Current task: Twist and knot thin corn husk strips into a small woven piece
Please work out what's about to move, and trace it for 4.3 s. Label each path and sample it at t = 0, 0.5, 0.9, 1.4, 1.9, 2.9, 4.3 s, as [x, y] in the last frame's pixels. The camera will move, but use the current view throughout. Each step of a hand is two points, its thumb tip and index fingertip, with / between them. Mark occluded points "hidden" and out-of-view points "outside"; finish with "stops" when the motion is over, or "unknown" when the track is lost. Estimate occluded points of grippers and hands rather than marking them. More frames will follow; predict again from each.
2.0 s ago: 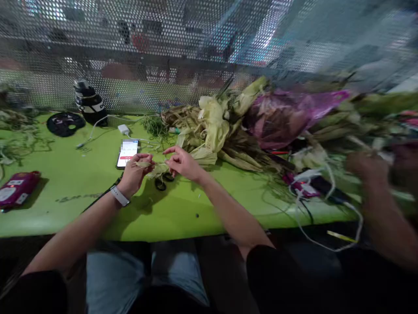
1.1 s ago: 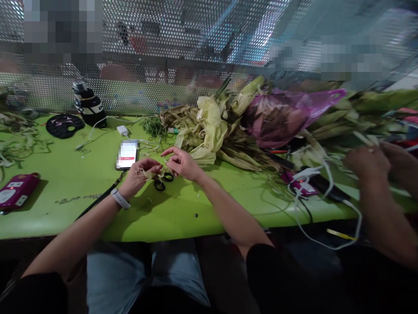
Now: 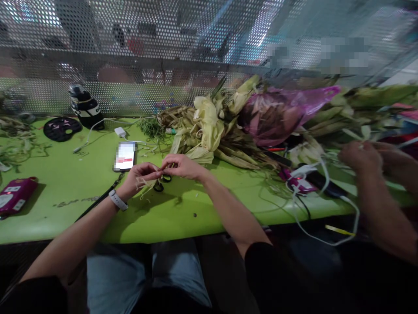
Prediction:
left hand: [162, 175]/[159, 174] [161, 173]/[156, 171] [159, 172]/[160, 168] [159, 170]/[158, 163] [158, 168]/[160, 160] [164, 180]/[160, 173] [154, 170]/[153, 163]

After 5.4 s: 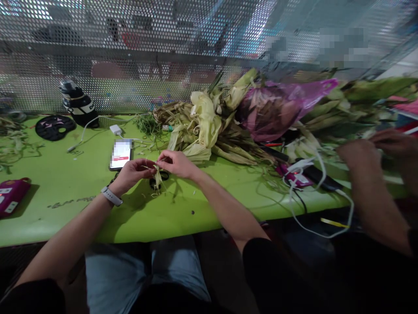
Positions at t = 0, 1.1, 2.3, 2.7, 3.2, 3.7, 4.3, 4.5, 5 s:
small woven corn husk piece: [157, 174] [152, 174] [151, 179] [149, 181] [154, 180] [155, 180] [160, 176] [160, 174] [157, 174]
right hand: [156, 165]/[158, 165] [158, 165]/[158, 165] [163, 168]/[156, 163] [161, 171]/[159, 171] [159, 173]/[159, 174] [162, 181]/[162, 182] [169, 172]/[160, 167] [164, 176]/[156, 166] [156, 176]/[151, 169]

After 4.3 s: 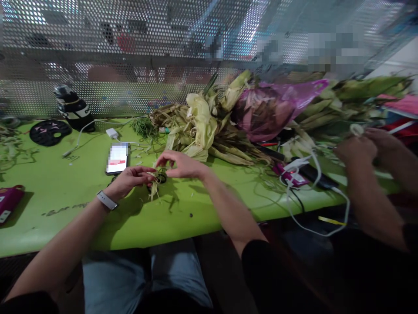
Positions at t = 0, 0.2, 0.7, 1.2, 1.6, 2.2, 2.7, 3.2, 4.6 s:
small woven corn husk piece: [157, 180] [157, 177] [154, 178] [148, 182] [149, 182] [151, 174] [152, 175] stops
left hand: [152, 179]/[155, 172] [152, 180]/[153, 171] [150, 177]/[150, 171] [148, 177]/[147, 171] [148, 177]/[146, 172] [149, 174]/[151, 171] stops
right hand: [166, 175]/[156, 170] [161, 179]/[153, 169] [153, 180]/[148, 173] [153, 180]/[150, 179] [155, 179]/[152, 179] [156, 174]/[153, 173] [155, 172]/[152, 172] stops

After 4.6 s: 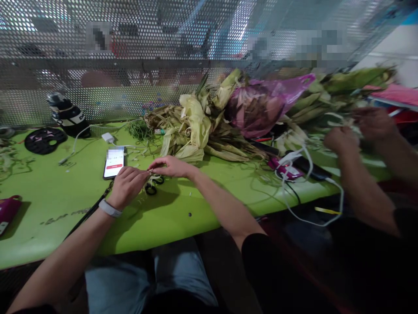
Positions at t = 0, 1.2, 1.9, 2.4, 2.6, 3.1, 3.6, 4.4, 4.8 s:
right hand: [152, 173]/[149, 172] [153, 168]/[152, 168] [155, 169]/[155, 171] [165, 168]/[166, 169] [159, 164]/[160, 166] [162, 161]/[164, 161] [151, 172]/[159, 167] [149, 166]/[158, 168] [161, 154]/[169, 160]

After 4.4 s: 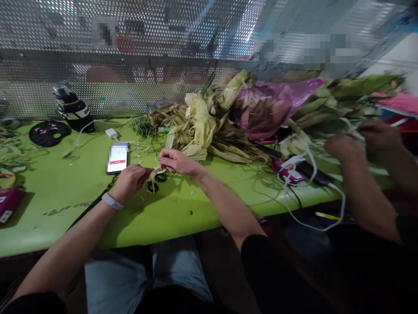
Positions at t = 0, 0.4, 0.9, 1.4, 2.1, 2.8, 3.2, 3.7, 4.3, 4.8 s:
small woven corn husk piece: [155, 173] [158, 167] [152, 173] [149, 170] [152, 168] [150, 173] [150, 172] [145, 171] [151, 173] [153, 171]
left hand: [149, 173]/[154, 172] [145, 171]/[151, 168] [148, 171]/[152, 168] [140, 162]/[136, 156] [151, 171]/[153, 169] [150, 173]/[152, 173] [151, 171]/[152, 170] [141, 162]/[143, 164] [149, 170]/[151, 170] [152, 174]/[154, 171]
right hand: [153, 162]/[161, 164] [165, 150]/[173, 157] [160, 167]/[159, 165] [158, 166]/[156, 166] [157, 164]/[155, 164] [147, 167]/[145, 165] [148, 164]/[148, 166] [148, 168]/[149, 169] [150, 165]/[149, 161] [157, 160]/[156, 162]

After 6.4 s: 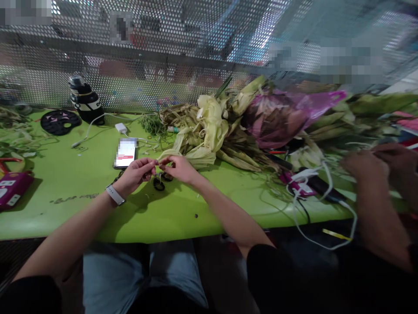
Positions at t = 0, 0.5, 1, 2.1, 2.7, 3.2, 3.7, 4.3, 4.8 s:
small woven corn husk piece: [157, 168] [160, 169] [159, 167] [157, 168] [162, 167] [161, 167] [164, 170] [164, 166] [164, 162]
left hand: [157, 163]/[157, 167] [160, 171]/[162, 170] [158, 170]/[157, 171] [154, 161]/[154, 163] [160, 166]/[157, 170] [161, 169]/[158, 171] [164, 172]/[164, 175] [162, 168]/[162, 173] [157, 165]/[158, 166]
right hand: [157, 168]/[161, 167] [158, 164]/[161, 168] [161, 162]/[161, 165] [158, 165]/[161, 167] [166, 157]/[169, 160] [165, 159]/[167, 163] [164, 161]/[165, 164] [165, 156]/[167, 160] [169, 152]/[169, 145]

